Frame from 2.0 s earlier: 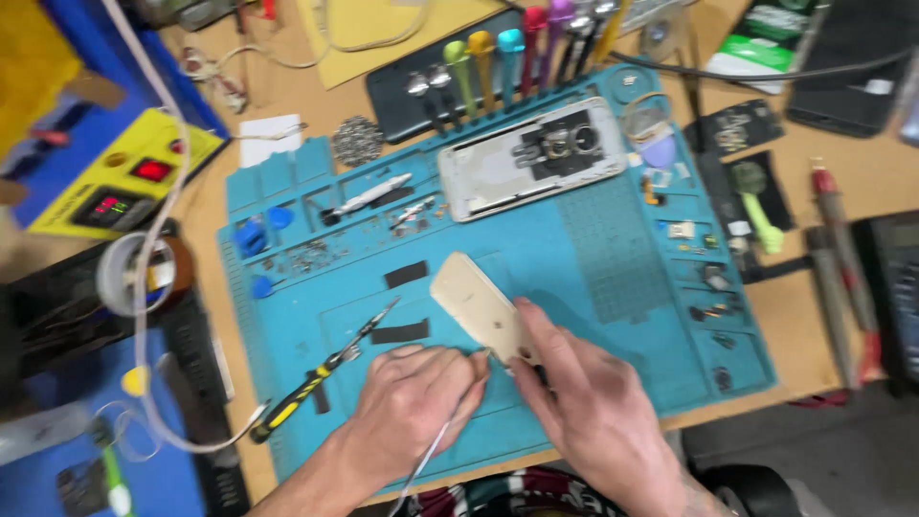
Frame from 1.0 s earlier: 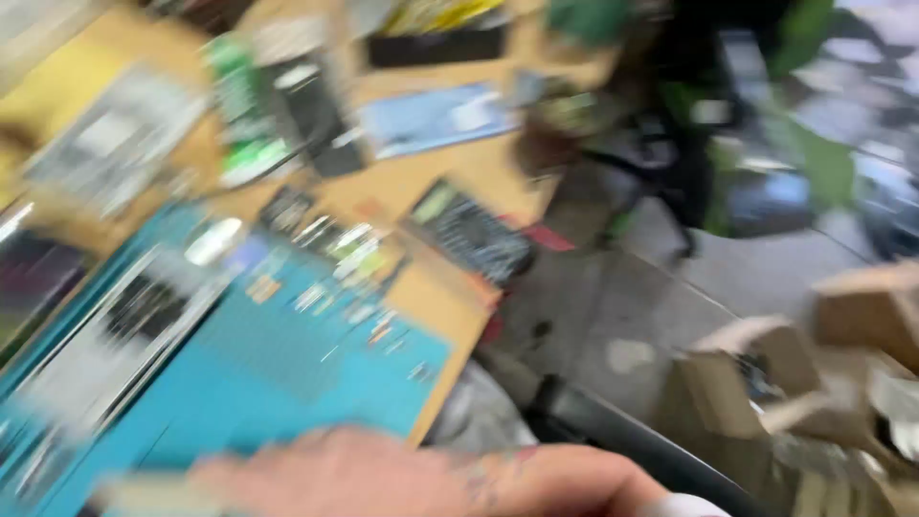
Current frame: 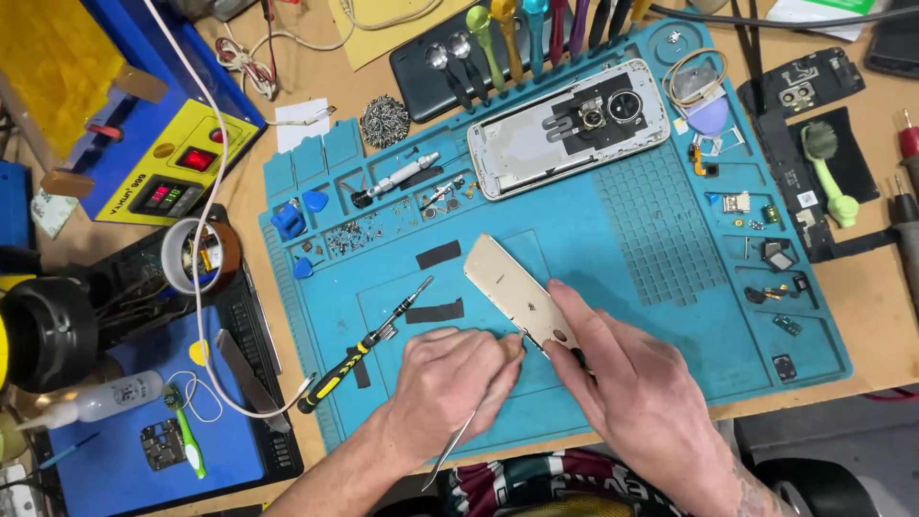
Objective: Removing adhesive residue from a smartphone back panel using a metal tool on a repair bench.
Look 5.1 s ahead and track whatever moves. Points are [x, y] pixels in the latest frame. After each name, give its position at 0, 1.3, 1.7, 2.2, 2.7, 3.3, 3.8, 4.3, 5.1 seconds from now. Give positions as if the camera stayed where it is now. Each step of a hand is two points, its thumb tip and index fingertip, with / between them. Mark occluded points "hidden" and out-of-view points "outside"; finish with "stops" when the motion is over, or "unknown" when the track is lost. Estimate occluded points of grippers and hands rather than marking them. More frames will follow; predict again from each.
thin metal pry tool: [467, 422] [460, 425] [436, 384] [436, 395] [428, 379] [444, 405] [440, 398] [448, 406] [448, 405]
left hand: [520, 348]/[499, 364] [514, 352]/[482, 379] [480, 314]/[468, 331] [490, 324]/[467, 346] [477, 309]/[462, 325] [497, 335]/[482, 351] [490, 327]/[474, 341] [503, 341]/[488, 354] [506, 343]/[490, 354]
right hand: [550, 350]/[556, 288] [544, 355]/[551, 292] [545, 358]/[550, 288] [543, 361]/[549, 294] [543, 361]/[550, 292] [544, 361]/[551, 293] [543, 364]/[551, 293] [545, 366]/[553, 291] [566, 353]/[585, 283]

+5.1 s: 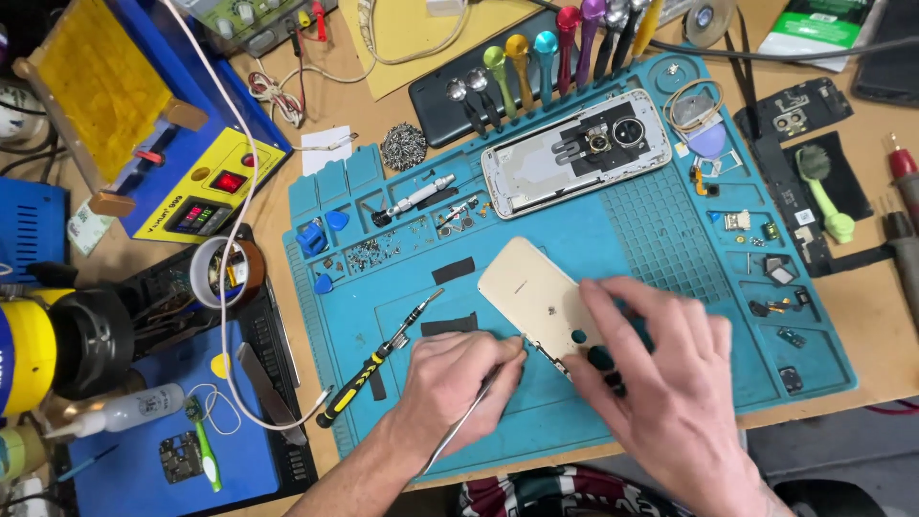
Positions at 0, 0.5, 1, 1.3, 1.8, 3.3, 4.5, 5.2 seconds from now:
gold smartphone back panel: [553, 312] [516, 323] [516, 323] [535, 336] [567, 325] [574, 321] [586, 344] [596, 325]
thin metal pry tool: [470, 411] [421, 390] [465, 403] [441, 380] [347, 420] [438, 468] [550, 420] [478, 516]
left hand: [524, 351]/[510, 361] [464, 330]/[461, 330] [509, 351]/[494, 361] [481, 328]/[471, 339] [377, 369]/[377, 347] [500, 458]/[503, 380] [566, 361]/[552, 386] outside

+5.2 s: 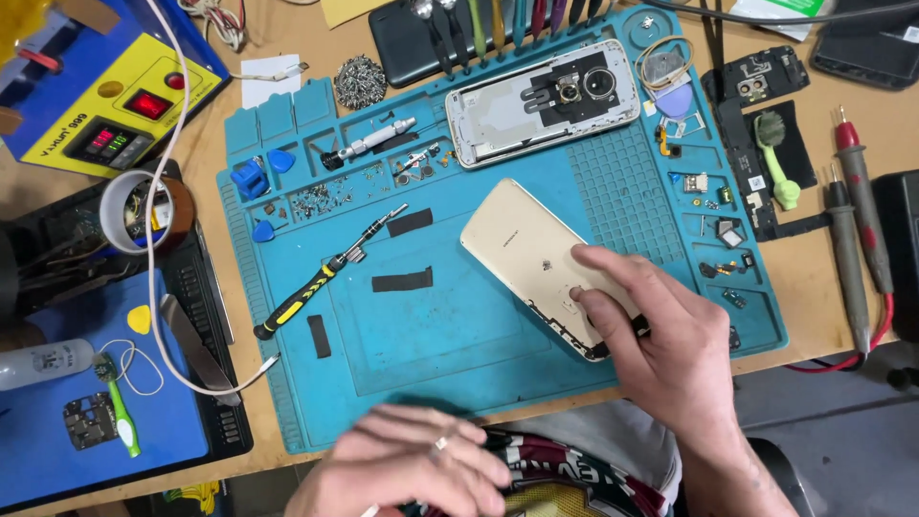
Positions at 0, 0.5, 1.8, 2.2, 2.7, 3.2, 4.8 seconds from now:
gold smartphone back panel: [550, 269] [558, 265] [486, 266] [503, 272] [476, 291] [489, 291] hidden
thin metal pry tool: [416, 467] [370, 376] [390, 341] [374, 322] [423, 334] [423, 322] hidden
left hand: [424, 516]/[484, 495] [421, 373]/[403, 368] [448, 324]/[446, 323] [434, 311]/[431, 311] [451, 321]/[438, 338] [443, 313]/[429, 334] unknown
right hand: [583, 293]/[582, 254] [599, 291]/[597, 259] [513, 304]/[518, 242] [530, 305]/[522, 260] [513, 325]/[503, 297] [511, 321]/[511, 305] unknown

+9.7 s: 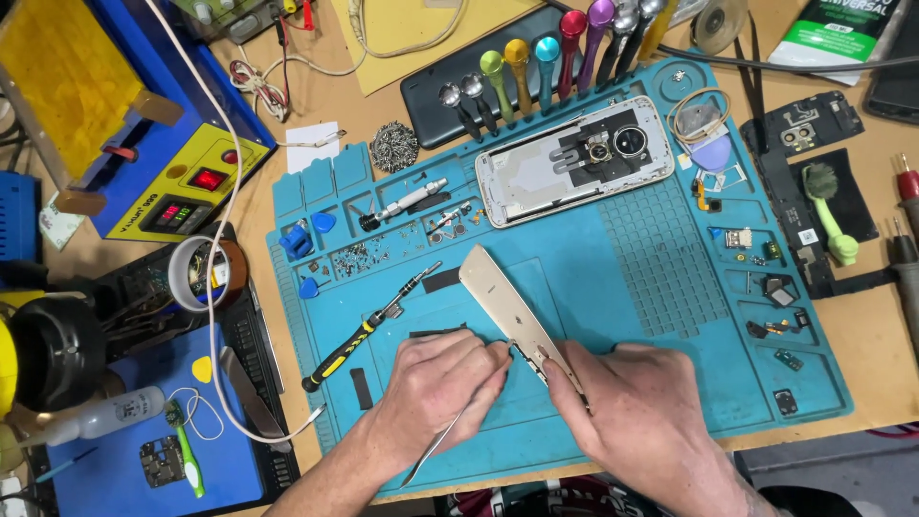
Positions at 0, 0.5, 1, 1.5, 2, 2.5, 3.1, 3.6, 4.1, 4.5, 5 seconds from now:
thin metal pry tool: [454, 419] [451, 423] [456, 425] [458, 418] [459, 424] [461, 426] [461, 434] [465, 431] [464, 430] [464, 435] [453, 420]
left hand: [510, 356]/[494, 367] [509, 358]/[482, 382] [514, 365]/[486, 384] [511, 356]/[480, 380] [521, 367]/[495, 384] [516, 363]/[488, 386] [517, 369]/[494, 388] [518, 367]/[494, 387] [516, 361]/[485, 388] [517, 371]/[498, 390] [506, 356]/[486, 376]

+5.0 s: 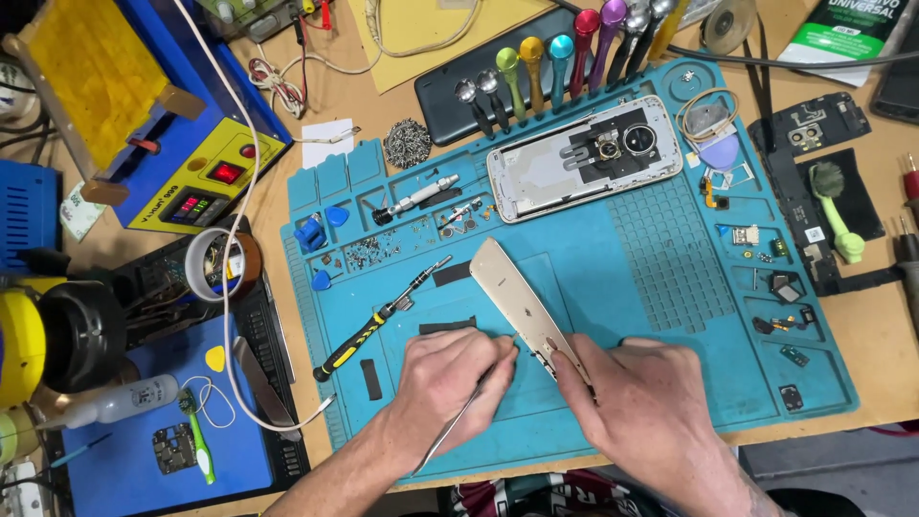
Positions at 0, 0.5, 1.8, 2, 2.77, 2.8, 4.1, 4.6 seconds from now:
gold smartphone back panel: [530, 316] [529, 313] [538, 323] [560, 324] [559, 312] [559, 314] [568, 327] [651, 287]
thin metal pry tool: [462, 409] [469, 415] [438, 359] [386, 403] [449, 474] [451, 479] [450, 302] [389, 414]
left hand: [515, 348]/[496, 367] [521, 356]/[495, 379] [470, 343]/[472, 356] [396, 337]/[410, 323] [509, 446]/[494, 433] [508, 446]/[491, 435] [505, 337]/[495, 329] [395, 403]/[473, 331]
right hand: [558, 353]/[584, 377] [559, 351]/[583, 374] [566, 347]/[606, 376] [581, 354]/[620, 397] [586, 356]/[590, 375] [585, 357]/[591, 375] [604, 378]/[600, 396] [728, 333]/[696, 299]

